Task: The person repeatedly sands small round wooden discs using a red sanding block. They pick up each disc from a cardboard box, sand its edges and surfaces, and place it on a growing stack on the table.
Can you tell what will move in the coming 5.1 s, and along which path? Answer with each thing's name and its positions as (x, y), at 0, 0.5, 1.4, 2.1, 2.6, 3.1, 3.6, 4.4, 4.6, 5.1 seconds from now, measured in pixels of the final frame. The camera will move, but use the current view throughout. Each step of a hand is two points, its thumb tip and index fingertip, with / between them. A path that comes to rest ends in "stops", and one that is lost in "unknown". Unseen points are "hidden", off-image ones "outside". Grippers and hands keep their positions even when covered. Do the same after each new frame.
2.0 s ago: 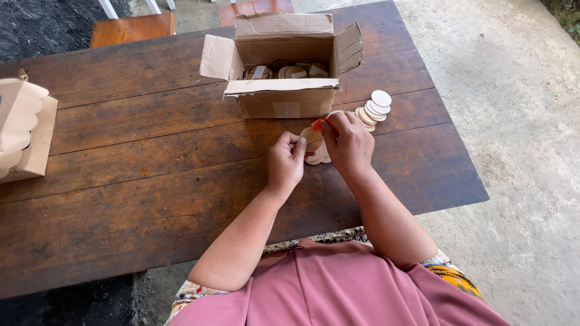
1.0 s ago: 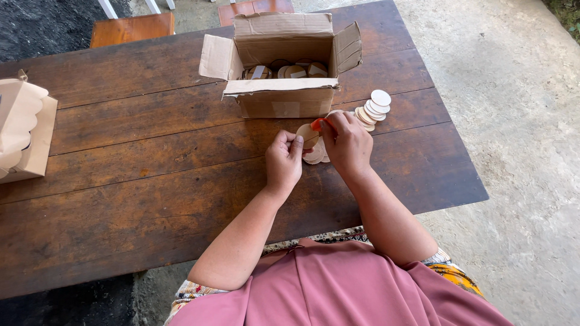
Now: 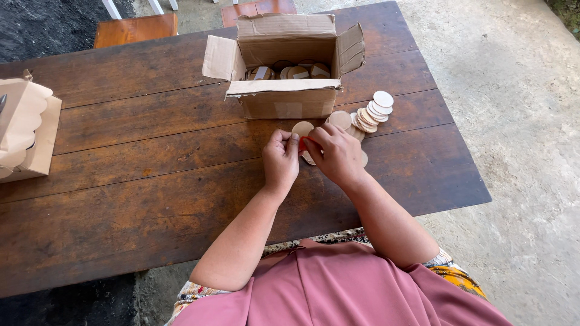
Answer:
red sanding block: (304, 144) (311, 136) (316, 129) (315, 138) (317, 139) (319, 135) (320, 131) (320, 132) (324, 128) (327, 126)
right hand: (307, 141)/(313, 141) (314, 133)/(320, 133) (315, 129)/(323, 124) (312, 140)/(320, 134) (317, 139)/(322, 134) (318, 136)/(324, 131) (320, 131)/(327, 125) (318, 132)/(327, 124) (323, 127)/(331, 121) (326, 126)/(334, 121)

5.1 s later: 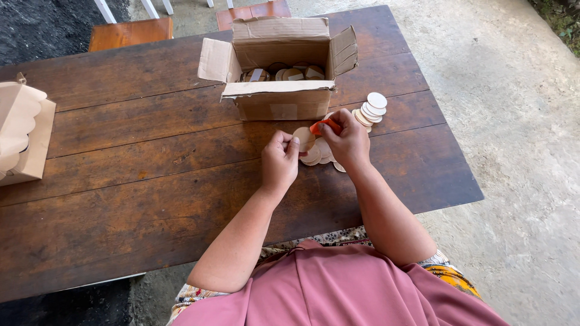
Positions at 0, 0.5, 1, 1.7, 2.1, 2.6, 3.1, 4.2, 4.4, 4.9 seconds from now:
red sanding block: (322, 127) (319, 129) (320, 129) (315, 133) (315, 134) (314, 134) (313, 134) (309, 134) (306, 136) (313, 128)
round wooden disc: (304, 139) (312, 152) stops
round wooden disc: hidden hidden hidden hidden hidden hidden (256, 60) (285, 134) (292, 136) (298, 136)
left hand: (293, 138)/(296, 142) (308, 152)/(304, 148) (306, 128)/(297, 131) (267, 79)/(268, 72) (264, 87)/(257, 83) (259, 80)/(263, 81) (252, 46)/(249, 51) (274, 133)/(277, 115) (280, 136)/(288, 119) (291, 140)/(290, 138)
right hand: (321, 126)/(329, 122) (318, 128)/(325, 123) (319, 128)/(325, 124) (315, 133)/(321, 127) (316, 133)/(321, 127) (314, 135)/(319, 128) (313, 135)/(318, 129) (306, 133)/(313, 132) (304, 134)/(307, 134) (311, 125)/(316, 120)

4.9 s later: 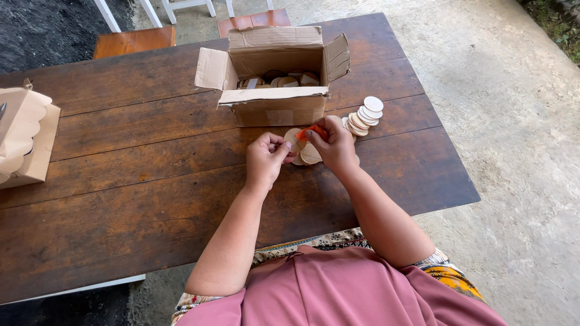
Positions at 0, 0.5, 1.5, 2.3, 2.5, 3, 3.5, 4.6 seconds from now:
round wooden disc: (295, 139) (298, 139) (300, 142) (306, 145) (303, 146) (303, 145) (299, 137) (294, 134)
left hand: (288, 144)/(287, 142) (293, 145)/(291, 145) (295, 147)/(296, 149) (300, 149)/(301, 149) (303, 149)/(303, 150) (300, 148)/(300, 148) (292, 139)/(292, 143) (284, 140)/(285, 142)

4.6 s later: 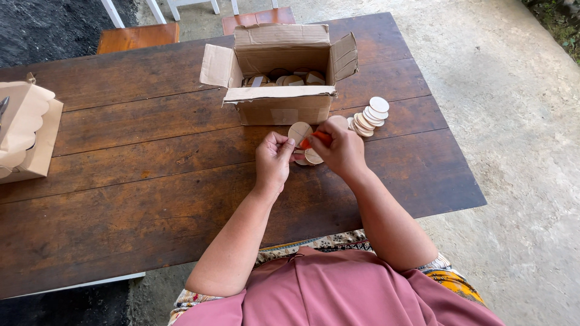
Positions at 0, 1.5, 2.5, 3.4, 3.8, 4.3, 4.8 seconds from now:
red sanding block: (312, 140) (323, 129) (324, 128) (309, 143) (320, 130) stops
round wooden disc: (300, 134) (311, 143) (310, 142) (302, 136) (303, 137) (305, 138) (307, 141)
left hand: (290, 139)/(290, 142) (304, 147)/(304, 148) (301, 147)/(302, 147) (293, 141)/(292, 142) (295, 141)/(294, 143) (294, 142)/(293, 144) (299, 144)/(298, 145)
right hand: (310, 139)/(317, 133) (322, 127)/(331, 126) (322, 127)/(332, 126) (308, 143)/(315, 137) (319, 131)/(328, 127) (320, 127)/(330, 124) (318, 131)/(327, 127)

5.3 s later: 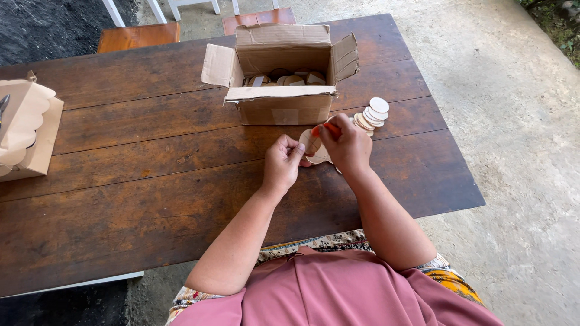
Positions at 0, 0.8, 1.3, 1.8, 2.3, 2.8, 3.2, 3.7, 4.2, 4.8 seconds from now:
red sanding block: (322, 129) (315, 136) (314, 139) (319, 133) (322, 129) (320, 132) (322, 130) (320, 135) (317, 138) (314, 140)
left hand: (301, 144)/(301, 145) (307, 147)/(308, 149) (299, 142)/(300, 144) (297, 142)/(297, 143) (294, 141)/(294, 143) (291, 140)/(291, 142) (299, 150)/(296, 151) (297, 145)/(295, 146) (271, 72)/(271, 73) (272, 76)/(278, 77)
right hand: (321, 129)/(330, 126) (312, 134)/(322, 129) (310, 137)/(319, 132) (316, 132)/(326, 128) (320, 129)/(330, 126) (319, 131)/(328, 128) (322, 130)/(330, 129) (318, 133)/(326, 130) (315, 137)/(323, 132) (314, 139)/(322, 135)

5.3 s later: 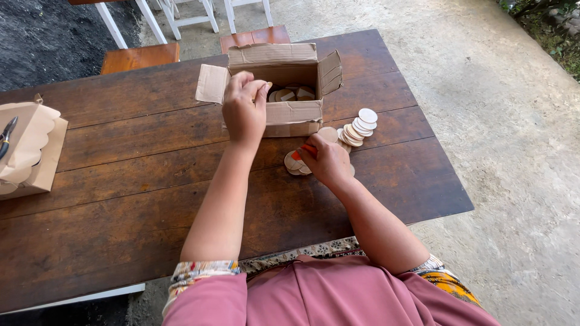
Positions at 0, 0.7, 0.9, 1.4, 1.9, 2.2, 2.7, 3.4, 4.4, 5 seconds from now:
red sanding block: (303, 152) (309, 141) (305, 145) (303, 146) (302, 147) (307, 143) (300, 152) (301, 155) (310, 143) (309, 142)
round wooden disc: (262, 89) (285, 148) (290, 154) (293, 150) (291, 146) (290, 146) (289, 147) (291, 150) (298, 154) (300, 155)
left hand: (265, 84)/(263, 86) (277, 151)/(282, 142) (284, 153)/(291, 144) (300, 162)/(293, 154) (295, 153)/(292, 154) (292, 152)/(291, 152) (288, 155)/(288, 151) (288, 156)/(291, 151) (295, 159)/(298, 151) (297, 160)/(300, 151)
right hand: (301, 152)/(308, 147) (309, 140)/(316, 138) (303, 142)/(310, 137) (303, 144)/(305, 145) (301, 144)/(304, 146) (304, 139)/(311, 139) (300, 153)/(307, 149) (300, 155)/(306, 149) (308, 141)/(317, 140) (309, 141)/(316, 140)

